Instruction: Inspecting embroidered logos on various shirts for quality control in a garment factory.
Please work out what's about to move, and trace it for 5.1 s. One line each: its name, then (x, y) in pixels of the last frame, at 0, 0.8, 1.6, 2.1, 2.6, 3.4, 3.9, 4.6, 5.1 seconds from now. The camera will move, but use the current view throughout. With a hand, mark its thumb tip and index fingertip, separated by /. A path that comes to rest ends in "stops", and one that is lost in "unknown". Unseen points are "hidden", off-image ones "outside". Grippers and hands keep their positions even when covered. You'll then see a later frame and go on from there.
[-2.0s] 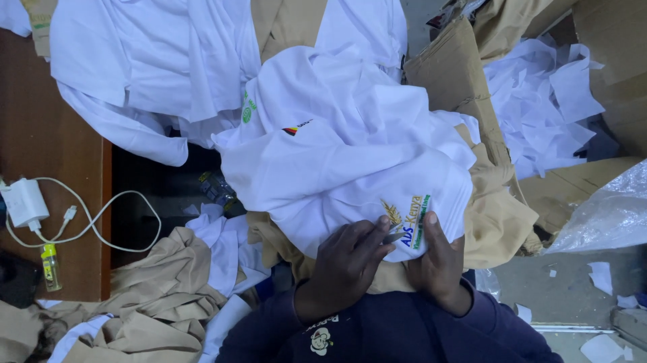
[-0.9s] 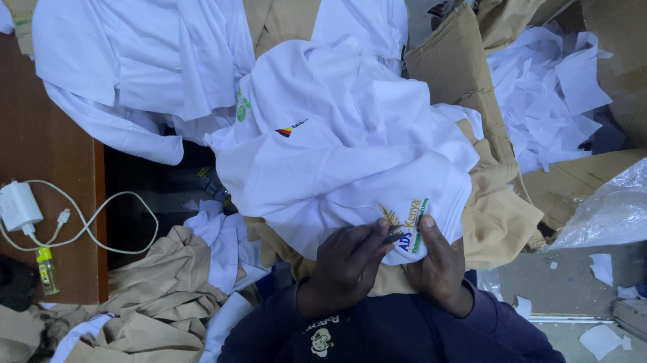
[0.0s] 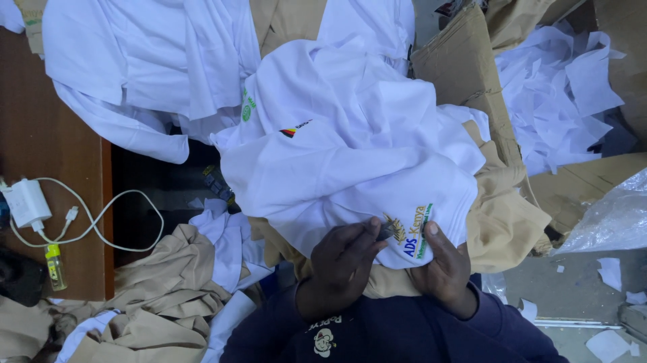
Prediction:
small dark thread snips: (384, 232) (387, 226) (388, 225) (376, 220) (376, 221) (381, 223) (374, 220) (388, 229) (387, 226)
left hand: (382, 241)/(377, 222) (381, 231)/(379, 218) (385, 233)/(378, 216) (375, 231)/(365, 213) (372, 229)/(368, 213) (378, 232)/(372, 212) (370, 229)/(365, 214) (387, 240)/(383, 218) (385, 238)/(381, 215)
right hand: (430, 224)/(428, 191) (429, 218)/(404, 189) (430, 215)/(397, 194) (430, 212)/(398, 192) (432, 211)/(398, 193) (430, 211)/(395, 194) (428, 212)/(392, 196) (438, 218)/(416, 189) (436, 216)/(412, 189)

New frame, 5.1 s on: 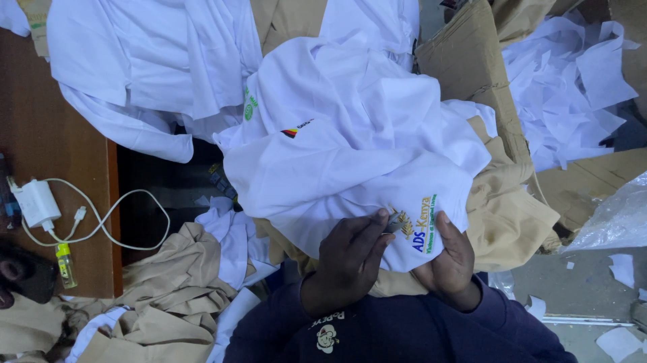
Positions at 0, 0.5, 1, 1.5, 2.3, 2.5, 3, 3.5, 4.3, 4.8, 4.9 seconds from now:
small dark thread snips: (390, 224) (396, 218) (389, 218) (394, 224) (394, 220) (394, 221) (399, 224) stops
left hand: (388, 236)/(384, 213) (391, 230)/(391, 212) (386, 225)/(385, 211) (393, 235)/(389, 212) (390, 230)/(386, 212) (390, 227)/(389, 213) (397, 236)/(395, 216) stops

